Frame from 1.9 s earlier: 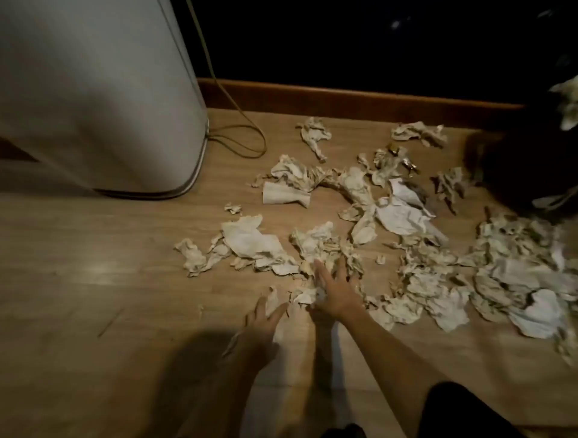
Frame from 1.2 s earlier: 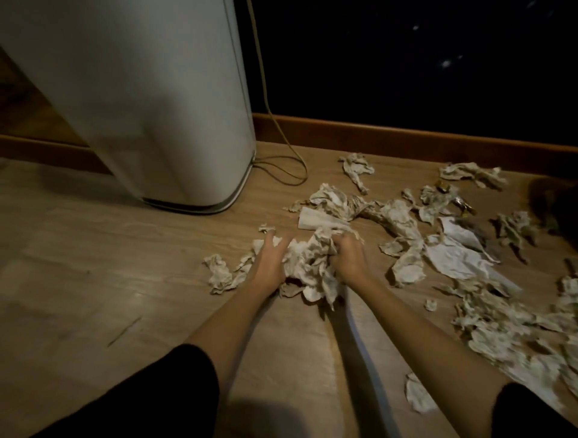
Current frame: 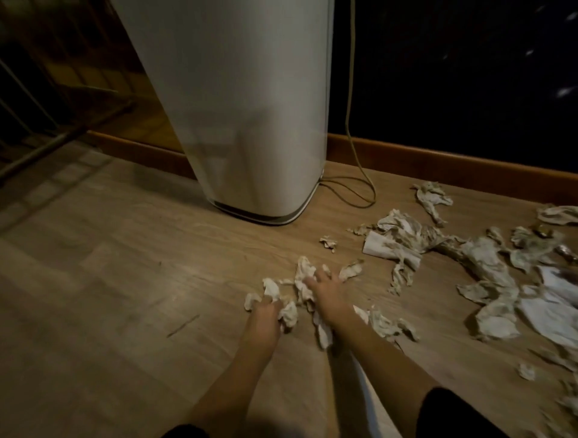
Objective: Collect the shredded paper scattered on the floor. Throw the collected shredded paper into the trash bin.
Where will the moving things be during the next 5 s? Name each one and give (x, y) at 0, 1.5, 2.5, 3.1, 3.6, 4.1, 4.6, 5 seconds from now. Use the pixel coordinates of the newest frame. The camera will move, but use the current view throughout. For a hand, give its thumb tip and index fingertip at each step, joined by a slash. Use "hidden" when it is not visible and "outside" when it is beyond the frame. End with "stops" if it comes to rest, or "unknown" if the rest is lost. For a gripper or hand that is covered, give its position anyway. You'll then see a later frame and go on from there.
bunch of crumpled white paper: (305, 294) outside outside outside hidden hidden hidden hidden
left hand: (276, 318)/(282, 302) (514, 322)/(521, 306) outside outside outside outside outside outside
right hand: (317, 293)/(304, 276) outside outside outside outside outside outside outside

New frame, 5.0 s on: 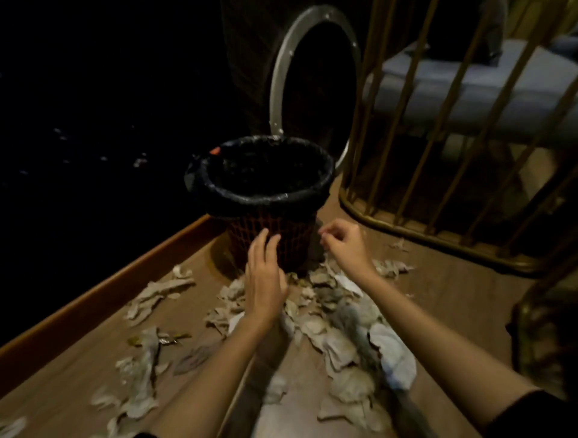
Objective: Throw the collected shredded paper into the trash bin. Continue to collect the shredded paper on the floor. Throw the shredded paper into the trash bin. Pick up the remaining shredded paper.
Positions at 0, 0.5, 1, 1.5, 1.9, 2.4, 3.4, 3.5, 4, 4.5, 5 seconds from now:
bunch of crumpled white paper: (357, 334) (356, 351) (362, 299) (351, 307) (340, 291) (345, 251) (305, 189) (305, 189) (277, 181) hidden hidden
left hand: (275, 265)/(275, 235) (353, 371)/(349, 353) (326, 295)/(330, 273) (325, 303)/(335, 306) (320, 299)/(332, 296) (320, 252)/(336, 244) (308, 202)/(305, 195) (307, 194)/(304, 195) (262, 164)/(256, 169) (372, 272)/(382, 259) (348, 308)/(354, 309)
right hand: (323, 235)/(319, 236) (369, 359)/(362, 345) (393, 303)/(385, 281) (381, 305)/(371, 292) (368, 293)/(359, 278) (377, 254)/(364, 233) (310, 202)/(312, 181) (321, 193)/(314, 180) (308, 155)/(314, 143) (396, 242)/(389, 234) (400, 259)/(395, 254)

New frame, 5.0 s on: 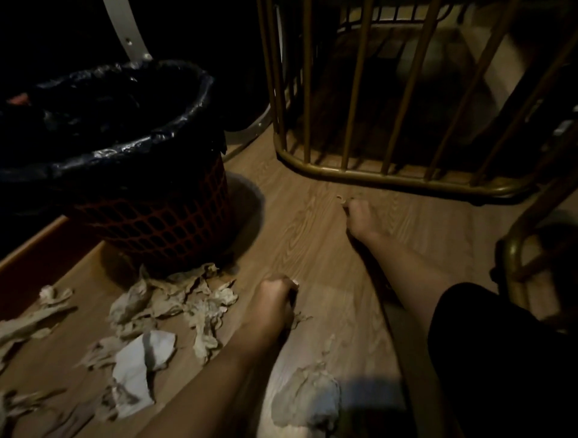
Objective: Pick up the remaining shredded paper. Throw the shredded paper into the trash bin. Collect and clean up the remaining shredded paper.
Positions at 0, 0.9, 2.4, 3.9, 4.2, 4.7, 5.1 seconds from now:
bunch of torn white paper: (164, 321) (164, 321) (152, 326) (42, 129) outside hidden hidden
left hand: (285, 295)/(295, 294) (326, 420)/(316, 386) (112, 324)/(109, 283) outside outside/(4, 238) outside outside
right hand: (353, 210)/(346, 205) (344, 337)/(335, 328) (173, 297)/(156, 266) (82, 116)/(73, 90) (68, 202)/(46, 199) outside outside

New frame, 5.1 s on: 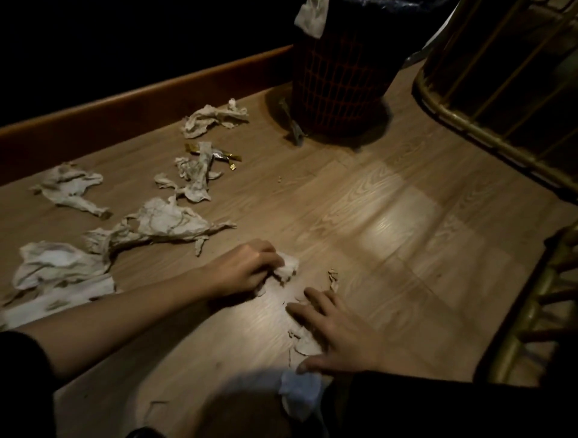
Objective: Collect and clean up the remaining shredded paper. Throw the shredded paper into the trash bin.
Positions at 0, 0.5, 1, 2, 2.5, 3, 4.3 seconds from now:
bunch of crumpled white tissue: (117, 242) (117, 242) (127, 230) (62, 252) (97, 247) (192, 90) (351, 14)
left hand: (271, 269)/(283, 262) (221, 258)/(232, 259) (78, 214)/(97, 196) (11, 307)/(20, 282) (34, 267)/(53, 258) (158, 61)/(152, 66) (207, 60)/(215, 52)
right hand: (298, 364)/(287, 299) (295, 281)/(285, 278) (181, 195)/(167, 192) (74, 212)/(49, 191) (111, 229)/(103, 224) (203, 79)/(187, 69) (238, 32)/(228, 31)

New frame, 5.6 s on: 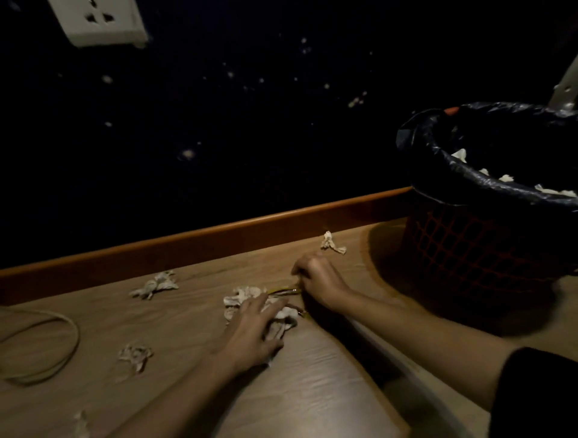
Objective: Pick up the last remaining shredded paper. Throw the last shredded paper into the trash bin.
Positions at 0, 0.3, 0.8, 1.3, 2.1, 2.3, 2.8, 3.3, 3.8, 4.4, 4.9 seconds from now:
small wad of white paper scraps: (260, 312) (265, 303) (236, 320) (135, 319) (73, 352) (76, 420) outside outside (30, 371) (64, 326) (327, 156)
gold foil wrapper: (286, 293) (286, 293) (286, 293) (204, 333) (134, 355) (92, 367) (88, 381) (80, 398) (84, 335) (107, 359) (364, 147)
left hand: (281, 337)/(285, 297) (271, 320)/(278, 263) (230, 323)/(242, 310) (119, 322)/(131, 299) (45, 370)/(63, 351) outside/(75, 415) outside outside outside/(13, 381) (34, 338)/(52, 324) (299, 164)/(314, 166)
right hand: (302, 275)/(294, 272) (322, 254)/(319, 245) (300, 267)/(293, 271) (222, 324)/(216, 325) (172, 346)/(157, 353) (114, 374)/(107, 357) (115, 369)/(107, 368) (111, 400)/(100, 395) (115, 324)/(108, 321) (145, 349)/(129, 354) (397, 155)/(382, 151)

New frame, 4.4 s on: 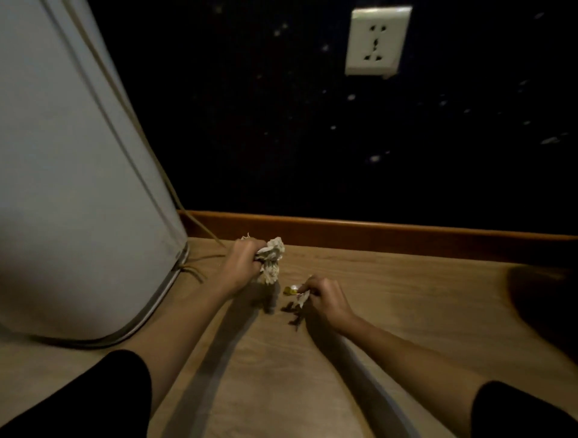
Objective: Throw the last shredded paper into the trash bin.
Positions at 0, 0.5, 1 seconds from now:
small wad of white paper scraps: (269, 258) (542, 184) outside
gold foil wrapper: (292, 291) outside hidden
left hand: (257, 259)/(266, 254) (506, 185)/(528, 189) outside
right hand: (314, 295)/(301, 294) outside outside

